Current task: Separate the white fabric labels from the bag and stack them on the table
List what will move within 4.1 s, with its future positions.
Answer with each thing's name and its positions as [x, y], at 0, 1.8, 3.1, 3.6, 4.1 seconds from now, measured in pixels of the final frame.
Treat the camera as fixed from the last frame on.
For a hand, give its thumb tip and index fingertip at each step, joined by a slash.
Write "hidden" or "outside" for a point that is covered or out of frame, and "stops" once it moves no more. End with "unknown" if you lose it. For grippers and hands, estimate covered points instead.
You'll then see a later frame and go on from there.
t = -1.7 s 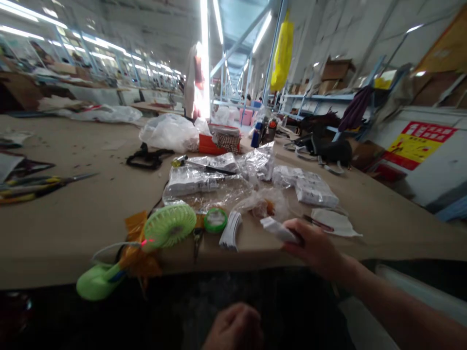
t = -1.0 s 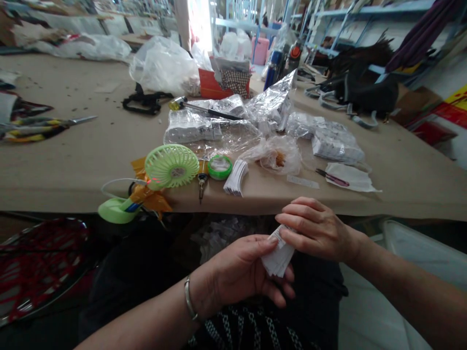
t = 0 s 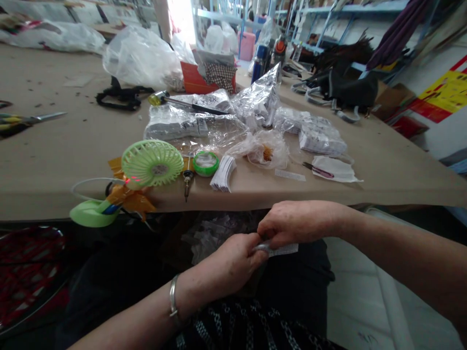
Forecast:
stack of white fabric labels: [276, 249] [243, 226] hidden hidden [235, 242]
right hand: [271, 250]/[273, 249] [257, 227]/[254, 234] [270, 146]/[269, 146] [268, 133]/[264, 137] [242, 245]/[237, 237]

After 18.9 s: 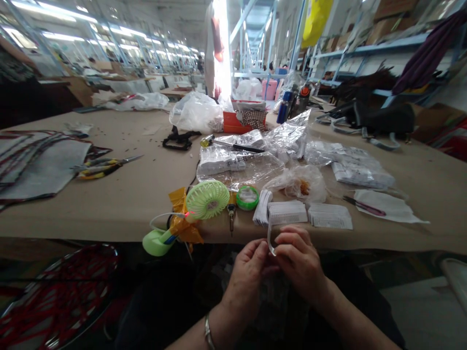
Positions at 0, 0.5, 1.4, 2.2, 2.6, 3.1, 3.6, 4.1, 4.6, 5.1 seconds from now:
white fabric label: [271, 236] [267, 264] [279, 276] [276, 275] [276, 277] [280, 281] [280, 280] [278, 282] [278, 283] [276, 286]
white fabric label: hidden hidden hidden hidden hidden [324, 227] [328, 234] [278, 280] [278, 281] [276, 286]
left hand: [269, 245]/[272, 245] [274, 245]/[274, 249] [285, 257]/[287, 256] [281, 255]/[285, 256] [280, 259]/[281, 260] [285, 262]/[284, 263] [284, 262]/[285, 262] [286, 265]/[287, 264] [284, 266]/[285, 267] [281, 265]/[286, 268]
right hand: [277, 251]/[276, 257] [286, 241]/[284, 221] [289, 265]/[282, 270] [286, 274]/[277, 276] [321, 242]/[316, 227] [335, 235]/[327, 228] [334, 242]/[326, 239] [288, 284]/[281, 294] [286, 289]/[280, 294] [293, 266]/[288, 255]

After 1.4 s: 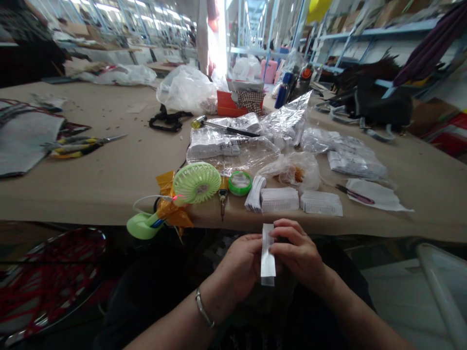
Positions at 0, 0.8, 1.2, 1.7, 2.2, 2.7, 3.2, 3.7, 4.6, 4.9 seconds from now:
white fabric label: [268, 259] [265, 258] [265, 259] [269, 263] [268, 262] [266, 264] [267, 265] [264, 268] [257, 281] [258, 284]
white fabric label: hidden hidden hidden [314, 214] [318, 220] [267, 263] [267, 263] [264, 268] [257, 281] [258, 284]
left hand: [275, 242]/[277, 240] [270, 239]/[275, 240] [270, 243]/[271, 244] [274, 246]/[274, 247] [274, 246]/[275, 246] [275, 249]/[276, 248] [273, 250]/[274, 251] [270, 249]/[275, 252] [267, 269]/[272, 277] [269, 271]/[273, 277]
right hand: [278, 249]/[271, 253] [275, 257]/[266, 259] [310, 228]/[307, 213] [325, 221]/[317, 215] [323, 227]/[316, 225] [276, 267]/[269, 275] [274, 271]/[268, 275] [282, 249]/[278, 240] [262, 255]/[264, 257] [266, 269]/[255, 246]

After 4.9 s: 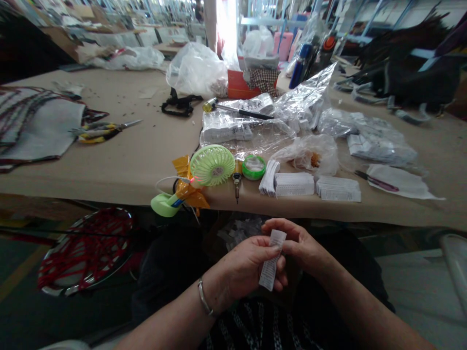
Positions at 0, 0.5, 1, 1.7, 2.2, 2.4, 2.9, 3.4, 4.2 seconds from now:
white fabric label: [272, 260] [273, 263] [263, 254] [240, 222] [235, 213] [236, 212] [236, 210] [237, 215] hidden
white fabric label: [272, 260] [273, 263] [263, 254] hidden hidden hidden hidden hidden hidden
left hand: [284, 248]/[287, 255] [286, 254]/[286, 261] [276, 242]/[276, 252] [247, 228]/[252, 230] [232, 210]/[237, 214] [232, 210]/[237, 213] [232, 208]/[237, 212] [231, 213]/[236, 218] [247, 230]/[251, 232]
right hand: [280, 247]/[269, 227] [282, 254]/[273, 245] [275, 239]/[269, 218] [245, 219]/[249, 223] [239, 210]/[240, 214] [238, 208]/[239, 212] [241, 206]/[240, 210] [244, 216]/[244, 215] [278, 198]/[276, 201]

